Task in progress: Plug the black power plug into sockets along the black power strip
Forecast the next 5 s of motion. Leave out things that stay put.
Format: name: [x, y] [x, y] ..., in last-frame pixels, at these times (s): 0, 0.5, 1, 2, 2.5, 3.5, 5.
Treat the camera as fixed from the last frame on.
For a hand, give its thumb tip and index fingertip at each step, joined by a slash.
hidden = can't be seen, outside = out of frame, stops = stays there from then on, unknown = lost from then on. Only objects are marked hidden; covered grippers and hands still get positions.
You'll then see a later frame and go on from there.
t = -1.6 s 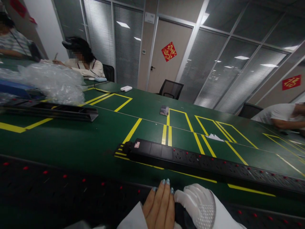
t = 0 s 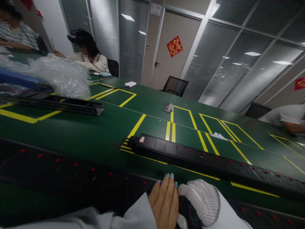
left hand: [174, 205]/[178, 188] [173, 208]/[177, 188] [173, 204]/[177, 187] [172, 206]/[177, 188] [173, 204]/[177, 186] [178, 222]/[177, 188] [172, 208]/[177, 187]
right hand: [176, 203]/[180, 189] [178, 195]/[179, 188] [175, 205]/[179, 188] [173, 205]/[178, 188] [176, 200]/[179, 189] [181, 192]/[179, 190] [175, 210]/[180, 190]

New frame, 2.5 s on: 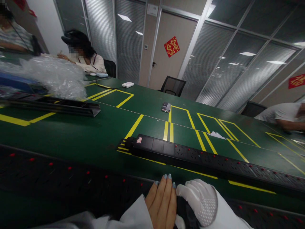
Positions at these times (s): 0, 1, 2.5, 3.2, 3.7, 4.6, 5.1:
left hand: [171, 205]/[175, 187] [176, 223]/[175, 188] [170, 209]/[175, 188] [171, 212]/[175, 188] [172, 219]/[175, 188] [174, 225]/[175, 189] [171, 218]/[175, 189]
right hand: [174, 201]/[177, 190] [179, 192]/[177, 190] [173, 211]/[178, 190] [174, 212]/[178, 190] [173, 211]/[178, 190] [172, 203]/[178, 190] [179, 192]/[178, 190]

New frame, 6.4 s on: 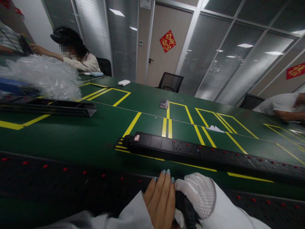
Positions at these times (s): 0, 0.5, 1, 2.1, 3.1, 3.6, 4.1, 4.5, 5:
left hand: [176, 221]/[174, 183] [176, 220]/[174, 183] [175, 219]/[174, 183] [170, 208]/[174, 184] [179, 220]/[175, 184] [181, 221]/[174, 183] [179, 219]/[175, 183] [181, 220]/[175, 182] [178, 218]/[174, 182]
right hand: [173, 194]/[175, 183] [173, 193]/[175, 183] [177, 186]/[176, 183] [178, 186]/[177, 185] [174, 202]/[176, 185] [173, 203]/[177, 186] [174, 200]/[176, 185] [175, 199]/[177, 185] [175, 196]/[177, 184]

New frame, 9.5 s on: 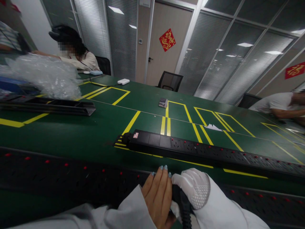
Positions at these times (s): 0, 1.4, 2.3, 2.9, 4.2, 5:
right hand: [171, 196]/[173, 180] [171, 187]/[174, 180] [172, 195]/[171, 179] [168, 193]/[173, 180] [170, 197]/[173, 181] [171, 196]/[173, 180]

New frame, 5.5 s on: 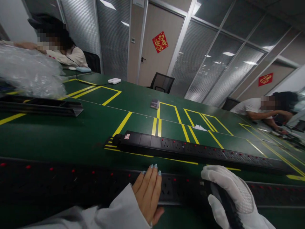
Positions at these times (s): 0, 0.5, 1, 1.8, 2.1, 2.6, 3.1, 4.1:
black power plug: [215, 193] [182, 190] [189, 194] [183, 194] stops
right hand: [211, 187]/[205, 170] [179, 190]/[174, 179] [198, 212]/[200, 178] [180, 202]/[177, 176] [176, 193]/[176, 179] [178, 191]/[178, 176] [179, 191]/[180, 176] [179, 194]/[180, 175]

